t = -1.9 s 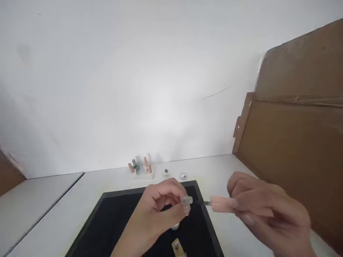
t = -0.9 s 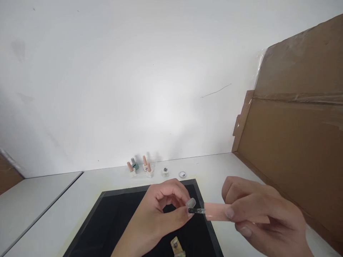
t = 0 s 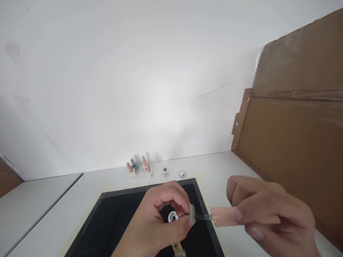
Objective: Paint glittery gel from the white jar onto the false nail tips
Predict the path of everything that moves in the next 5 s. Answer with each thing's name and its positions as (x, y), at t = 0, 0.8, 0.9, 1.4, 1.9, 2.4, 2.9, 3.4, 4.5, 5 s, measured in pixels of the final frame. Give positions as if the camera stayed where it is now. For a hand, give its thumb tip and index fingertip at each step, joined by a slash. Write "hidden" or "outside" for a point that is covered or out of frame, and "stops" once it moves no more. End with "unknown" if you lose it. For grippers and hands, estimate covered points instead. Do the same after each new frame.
pink-handled gel brush: (233, 216) (230, 211) (230, 207) (230, 216) (232, 223) (235, 215) (232, 208) (235, 214) (221, 214) hidden
translucent false nail tip on a small holder: (192, 214) (195, 221) (195, 224) (197, 220) (197, 219) (197, 227) (199, 226) (196, 214) (177, 188) (182, 189)
left hand: (191, 220)/(189, 221) (192, 227)/(196, 228) (190, 228)/(194, 229) (190, 226)/(198, 227) (190, 224)/(197, 225) (186, 225)/(198, 231) (186, 225)/(202, 231) (187, 212)/(199, 218) (173, 186)/(176, 189) unknown
right hand: (238, 219)/(237, 227) (237, 215)/(236, 220) (236, 208)/(236, 213) (241, 219)/(237, 227) (247, 228)/(240, 234) (248, 221)/(245, 226) (239, 209)/(239, 215) (244, 219)/(244, 223) (223, 215)/(219, 220) unknown

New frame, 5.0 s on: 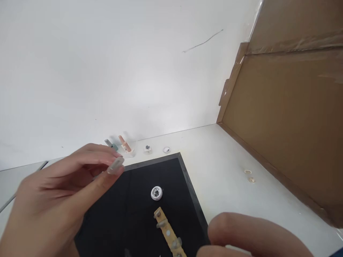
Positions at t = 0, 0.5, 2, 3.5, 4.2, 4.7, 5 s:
pink-handled gel brush: hidden hidden (170, 172) (169, 137) (164, 190) (161, 187) (160, 190)
translucent false nail tip on a small holder: (134, 176) (145, 175) (141, 178) (146, 159) (136, 207) (138, 203) (140, 204)

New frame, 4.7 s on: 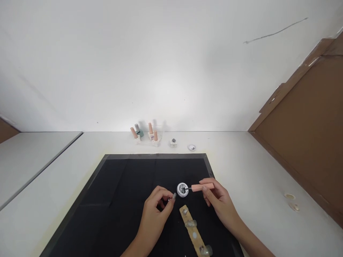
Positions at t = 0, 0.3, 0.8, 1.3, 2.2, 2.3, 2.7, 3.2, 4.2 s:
pink-handled gel brush: (200, 187) (199, 189) (197, 191) stops
right hand: (203, 185)/(199, 185) (200, 190)/(196, 188) (199, 192)/(194, 192) (199, 195)/(194, 194) stops

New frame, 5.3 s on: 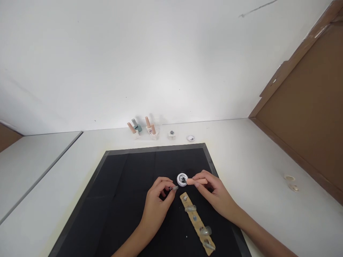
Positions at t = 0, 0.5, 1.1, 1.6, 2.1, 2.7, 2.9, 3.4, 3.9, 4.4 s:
right hand: (196, 182)/(191, 184) (197, 181)/(194, 183) (197, 183)/(191, 184) (199, 189)/(191, 192) (202, 190)/(194, 192) (199, 190)/(192, 193) (198, 189)/(191, 191) (202, 179)/(196, 176) (197, 178)/(191, 175) (197, 179)/(192, 175)

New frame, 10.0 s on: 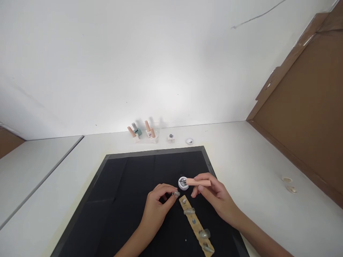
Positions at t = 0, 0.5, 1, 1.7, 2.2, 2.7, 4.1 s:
pink-handled gel brush: (196, 183) (192, 193) (195, 189) (197, 187) (197, 185) (195, 187) (193, 212)
translucent false nail tip on a small holder: (177, 193) (177, 194) (176, 191) (171, 184) (175, 191) (176, 194) (180, 198)
left hand: (177, 192)/(180, 194) (177, 194)/(180, 195) (175, 192)/(178, 192) (175, 190)/(174, 188) (180, 194)/(179, 195) (180, 196)/(176, 200) (182, 199)/(180, 203)
right hand: (199, 184)/(193, 181) (194, 196)/(186, 194) (196, 191)/(192, 193) (200, 190)/(195, 190) (202, 191)/(196, 196) (201, 189)/(192, 190) (193, 215)/(187, 215)

